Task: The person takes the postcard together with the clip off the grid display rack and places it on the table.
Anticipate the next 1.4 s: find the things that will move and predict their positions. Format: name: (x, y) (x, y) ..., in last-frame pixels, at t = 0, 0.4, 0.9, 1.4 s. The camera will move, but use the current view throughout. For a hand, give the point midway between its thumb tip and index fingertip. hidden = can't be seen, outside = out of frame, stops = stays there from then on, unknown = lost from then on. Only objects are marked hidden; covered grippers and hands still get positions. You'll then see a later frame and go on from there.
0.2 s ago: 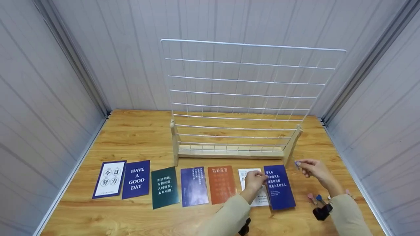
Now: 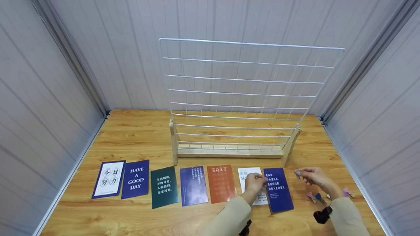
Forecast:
small clip with blue heart: (298, 174) (301, 190) stops
right hand: (294, 172) (298, 187) stops

